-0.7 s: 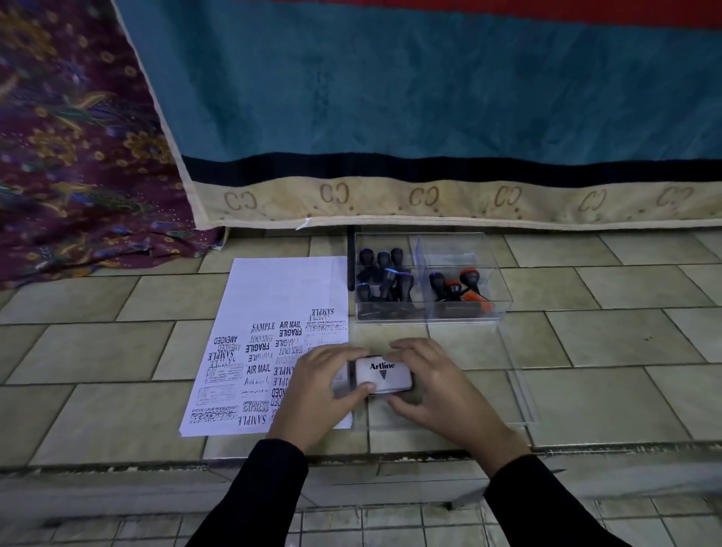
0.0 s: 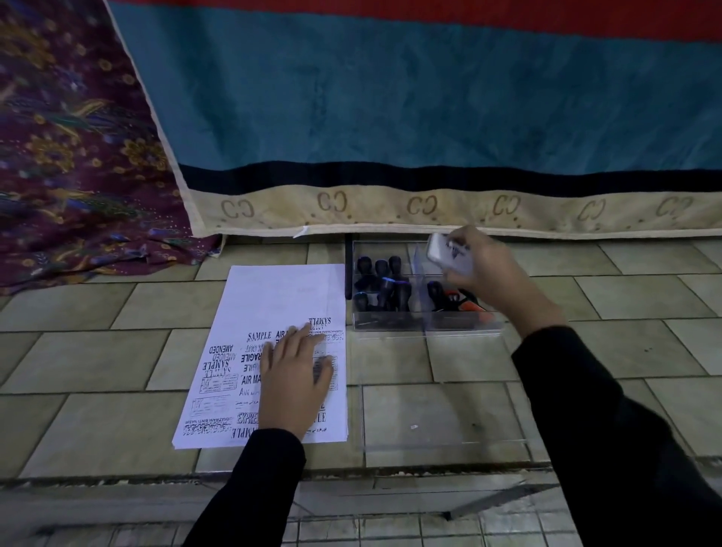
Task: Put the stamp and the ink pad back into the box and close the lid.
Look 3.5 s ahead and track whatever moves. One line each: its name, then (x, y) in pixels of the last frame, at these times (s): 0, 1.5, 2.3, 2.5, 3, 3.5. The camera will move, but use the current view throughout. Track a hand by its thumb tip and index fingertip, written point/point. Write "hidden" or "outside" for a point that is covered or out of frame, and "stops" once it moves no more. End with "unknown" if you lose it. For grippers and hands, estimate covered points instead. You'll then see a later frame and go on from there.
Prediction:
clear plastic box lid: (435, 386) (435, 386) (451, 360) (442, 277) (430, 273) (427, 275)
left hand: (325, 356)/(323, 336) (309, 331)/(313, 317) (360, 376)/(364, 365) (348, 284)/(351, 266) (354, 281)/(353, 269) (355, 282)/(348, 270)
right hand: (446, 272)/(450, 240) (475, 300)/(473, 294) (548, 368)/(544, 353) (523, 278)/(523, 265) (500, 274)/(494, 266) (495, 274)/(494, 267)

